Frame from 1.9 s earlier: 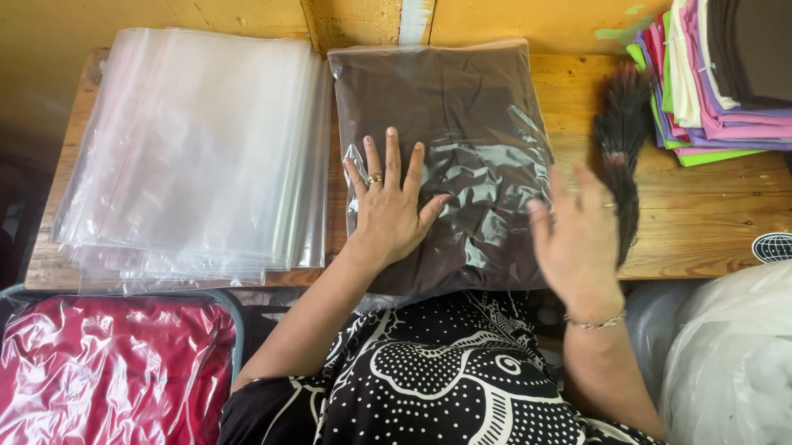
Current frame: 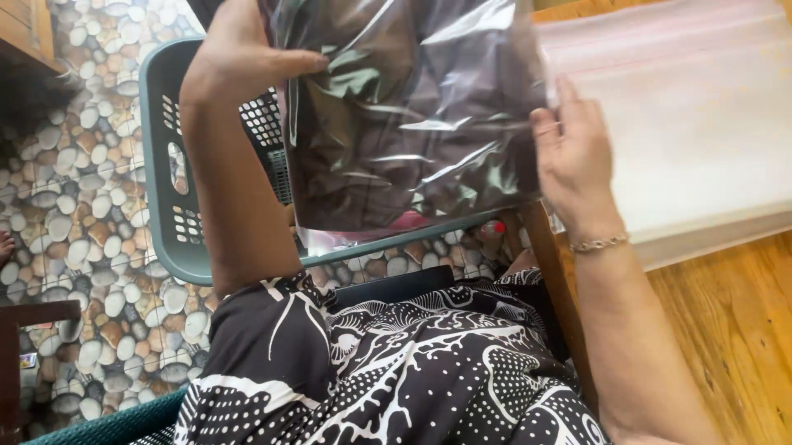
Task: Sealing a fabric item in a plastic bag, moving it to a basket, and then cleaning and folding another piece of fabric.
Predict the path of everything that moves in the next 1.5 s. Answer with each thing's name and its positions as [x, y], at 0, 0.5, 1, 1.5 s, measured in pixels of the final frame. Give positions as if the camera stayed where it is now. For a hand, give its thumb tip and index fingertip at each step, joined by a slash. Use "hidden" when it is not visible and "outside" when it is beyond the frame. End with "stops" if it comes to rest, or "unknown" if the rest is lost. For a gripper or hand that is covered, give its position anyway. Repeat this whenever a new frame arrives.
brown fabric in clear plastic bag: [411, 105] [382, 116] [404, 110] [439, 145]
right hand: [535, 115]/[546, 80] [460, 211]/[448, 176] [488, 238]/[488, 202] outside

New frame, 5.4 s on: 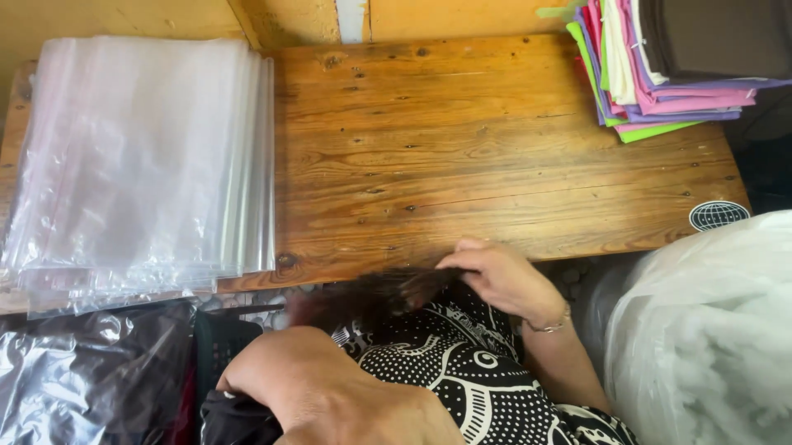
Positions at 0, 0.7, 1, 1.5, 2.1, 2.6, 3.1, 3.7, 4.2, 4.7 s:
dark feather duster: [402, 292] [561, 167] [577, 142] [577, 142] [577, 142] [577, 142] [508, 128] [463, 138] [563, 112] [556, 140]
brown zippered fabric cover: [720, 37] [720, 37] [720, 37] [709, 8] [440, 153] [434, 149] [432, 142] [432, 142] [432, 142] [394, 140]
left hand: outside [438, 117]/[424, 105] [434, 123]/[427, 124] [428, 111]/[426, 117] [401, 141]/[371, 93] [390, 142]/[373, 96] [419, 118]/[401, 104] [415, 116]/[388, 102] [425, 119]/[393, 105] [442, 132]/[434, 135]
right hand: [461, 275]/[434, 264] [581, 188]/[583, 172] [677, 67]/[714, 42] [672, 43]/[671, 44] [475, 133]/[508, 110] [513, 120]/[519, 116] [523, 156]/[527, 139] [488, 160]/[489, 137] [553, 135]/[585, 114] [433, 158]/[434, 155]

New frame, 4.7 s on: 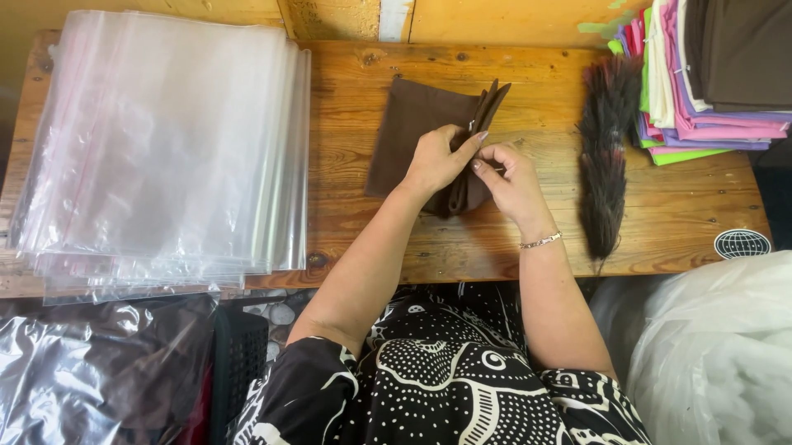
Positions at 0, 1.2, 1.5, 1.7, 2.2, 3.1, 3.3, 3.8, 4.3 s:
dark feather duster: [604, 157] [617, 141] [652, 148] [650, 139] [525, 167] [591, 160] [488, 174] [651, 157] [651, 157]
brown zippered fabric cover: [433, 142] [480, 149] [484, 148] [484, 155] [484, 155] [489, 148] [497, 148] [487, 147] [484, 144]
left hand: [485, 138]/[472, 139] [465, 160]/[446, 120] [468, 163]/[449, 121] [441, 143]/[427, 108] [405, 134]/[393, 109] [402, 136]/[389, 124] [397, 133]/[388, 132] [443, 167]/[430, 166] [448, 153]/[433, 158]
right hand: [473, 164]/[474, 161] [594, 180]/[621, 176] [626, 161]/[639, 162] [618, 185]/[647, 155] [536, 208]/[540, 178] [586, 197]/[593, 176] [504, 209]/[502, 186] [537, 158]/[547, 155] [466, 182]/[460, 172]

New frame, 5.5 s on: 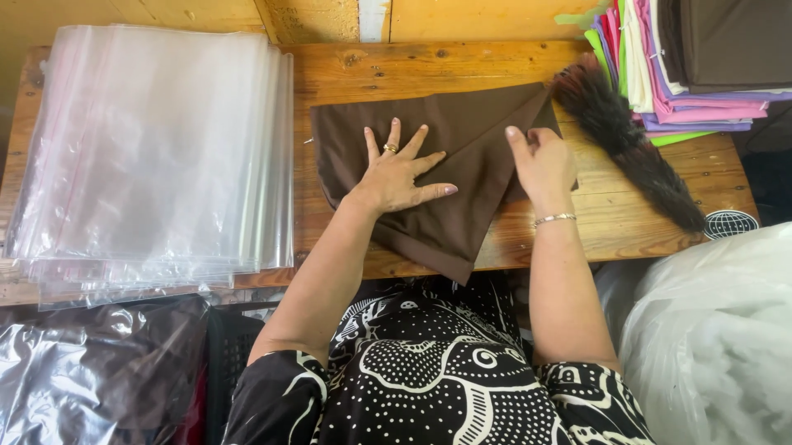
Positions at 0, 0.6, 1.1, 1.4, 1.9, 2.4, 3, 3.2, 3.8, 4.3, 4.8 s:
dark feather duster: [629, 143] [629, 143] [629, 143] [627, 141] [503, 153] [503, 166] [538, 171] [643, 167] [456, 150] [416, 131] [543, 111]
brown zippered fabric cover: [439, 167] [425, 156] [451, 156] [450, 142] [455, 149] [454, 147] [453, 150] [457, 150] [466, 156] stops
left hand: [455, 191]/[442, 158] [422, 157]/[393, 123] [442, 181]/[420, 127] [461, 217]/[439, 173] [477, 209]/[478, 196] [432, 222]/[426, 217] [402, 240]/[397, 237] [409, 246]/[391, 240] [424, 191]/[409, 155] stops
right hand: [511, 131]/[529, 136] [546, 210]/[559, 217] [490, 148]/[502, 126] [618, 164]/[650, 142] [497, 168]/[515, 159] [494, 183]/[504, 179] [529, 187]/[542, 182] [620, 187]/[652, 180] [472, 167]/[472, 163] [427, 144]/[433, 135] [542, 129]/[549, 118]

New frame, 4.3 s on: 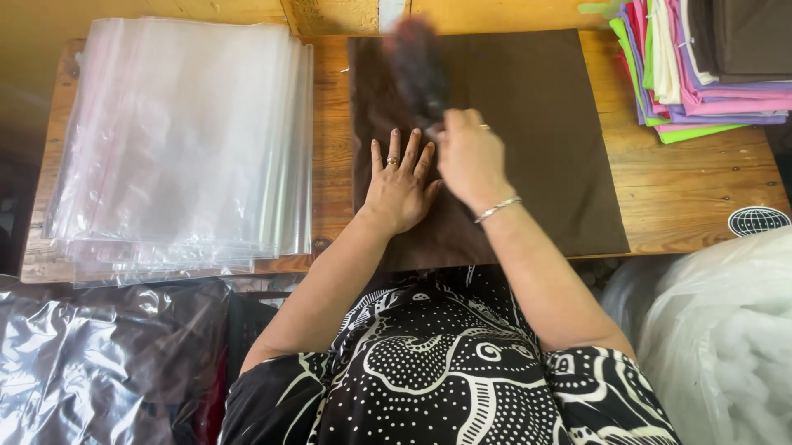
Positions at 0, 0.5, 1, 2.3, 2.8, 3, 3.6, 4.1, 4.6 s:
dark feather duster: [433, 124] [563, 105] [479, 162] [577, 195] [550, 202] [535, 199] [534, 199] [481, 175] [497, 152]
brown zippered fabric cover: [485, 146] [485, 146] [485, 146] [494, 173] [479, 155] [492, 159] [494, 178] [484, 149] [484, 147]
left hand: [441, 185]/[431, 147] [442, 184]/[431, 146] [438, 181]/[427, 143] [473, 199]/[460, 164] [429, 171]/[390, 139] [453, 213]/[423, 195] [456, 157]/[441, 122] [453, 160]/[434, 122] [451, 162]/[435, 123]
right hand: [444, 137]/[450, 128] [562, 123]/[570, 113] [489, 190]/[488, 166] [577, 200]/[588, 184] [552, 212]/[559, 190] [536, 214]/[545, 188] [532, 214]/[542, 192] [486, 204]/[485, 179] [504, 174]/[507, 150]

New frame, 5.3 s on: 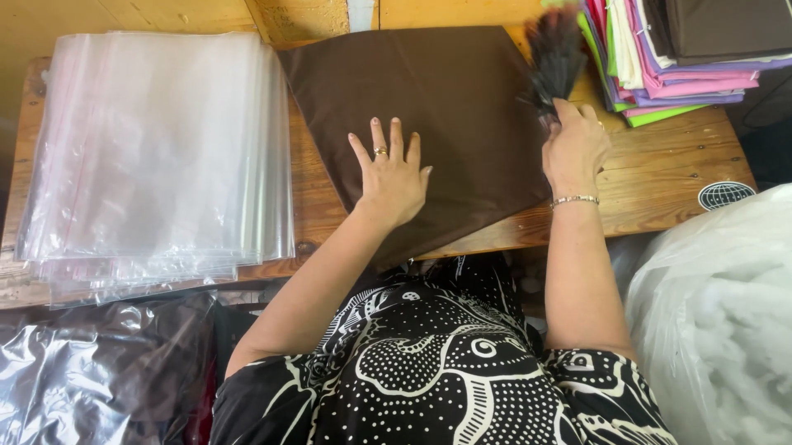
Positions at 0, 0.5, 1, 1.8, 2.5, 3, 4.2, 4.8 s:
dark feather duster: [553, 105] [586, 111] stops
brown zippered fabric cover: [433, 138] [437, 131] [442, 111] [437, 134] [430, 128] [426, 131] [415, 180] [402, 204]
left hand: [429, 169]/[413, 137] [431, 194]/[414, 165] [427, 184]/[414, 152] [443, 203]/[420, 158] [432, 190]/[426, 193] [432, 193]/[425, 203] [459, 179]/[466, 178] [395, 199]/[404, 159]
right hand: [557, 127]/[554, 106] [474, 176]/[489, 179] [410, 247]/[420, 244] [595, 166]/[607, 162] [495, 184]/[493, 183] [479, 199]/[482, 188] [481, 191]/[507, 133] [469, 219]/[463, 204]

